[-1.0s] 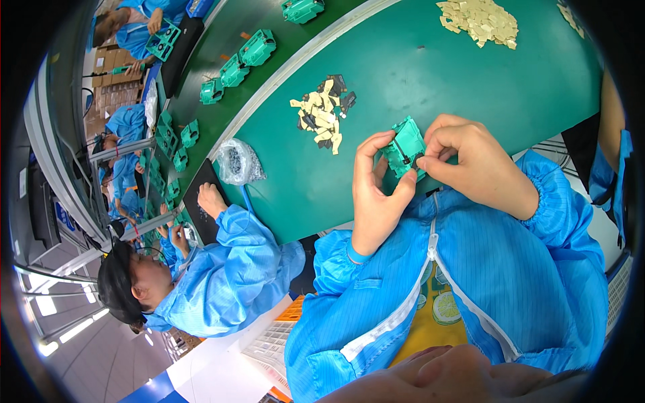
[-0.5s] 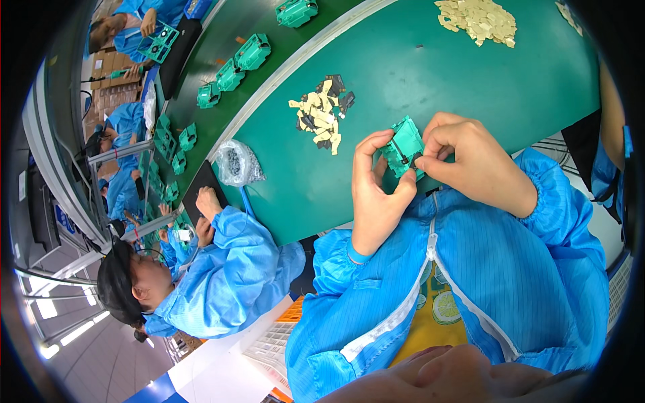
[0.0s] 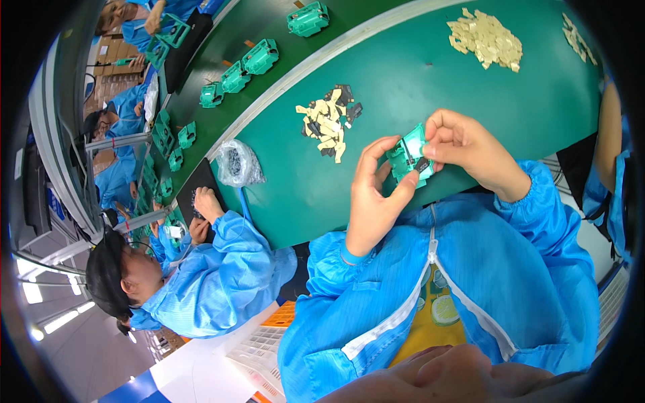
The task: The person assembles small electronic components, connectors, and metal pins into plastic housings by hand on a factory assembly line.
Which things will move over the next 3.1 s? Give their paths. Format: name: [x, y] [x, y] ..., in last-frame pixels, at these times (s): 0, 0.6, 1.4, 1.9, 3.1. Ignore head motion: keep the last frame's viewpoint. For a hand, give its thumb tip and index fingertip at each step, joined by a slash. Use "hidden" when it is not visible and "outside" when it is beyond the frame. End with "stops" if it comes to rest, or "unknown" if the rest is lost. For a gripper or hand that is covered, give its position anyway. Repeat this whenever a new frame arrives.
green plastic housing: [410, 157] outside outside stops
small black pad with yellow backing: hidden hidden hidden [414, 45] [436, 54]
left hand: [411, 177]/[394, 137] [361, 150]/[349, 130] [337, 93]/[328, 98] [411, 47]/[408, 46] [432, 62]/[429, 55]
right hand: [424, 154]/[429, 143] outside [411, 54]/[412, 51] [418, 57]/[411, 52] [443, 55]/[442, 55]

